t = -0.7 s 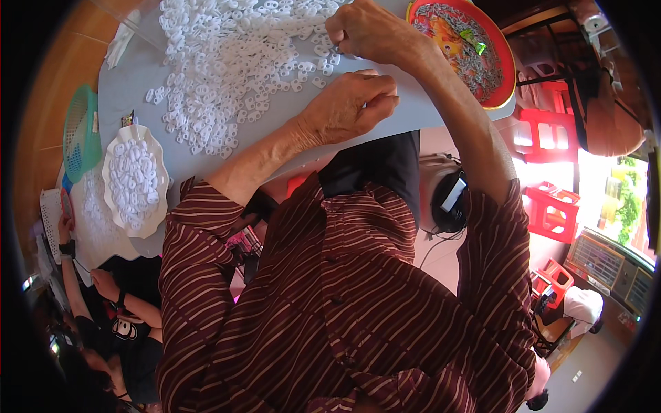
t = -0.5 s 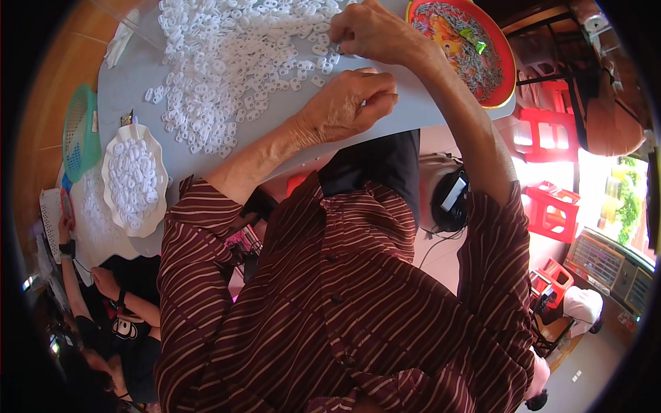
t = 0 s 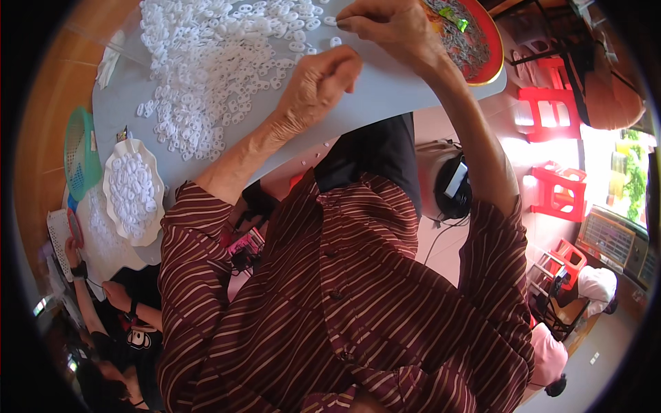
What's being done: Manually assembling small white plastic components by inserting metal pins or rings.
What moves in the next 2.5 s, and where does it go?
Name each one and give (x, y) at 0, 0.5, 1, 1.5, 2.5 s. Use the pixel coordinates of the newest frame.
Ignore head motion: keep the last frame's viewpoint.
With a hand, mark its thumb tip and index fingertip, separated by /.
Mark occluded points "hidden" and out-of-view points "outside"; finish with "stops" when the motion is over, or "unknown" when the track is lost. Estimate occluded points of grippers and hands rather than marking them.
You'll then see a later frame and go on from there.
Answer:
small white oval plastic piece: (336, 42) (356, 53) (351, 64) stops
right hand: (347, 22)/(346, 16) (372, 46)/(362, 43) (420, 30)/(416, 25) (437, 23)/(437, 18) (375, 64)/(368, 61)

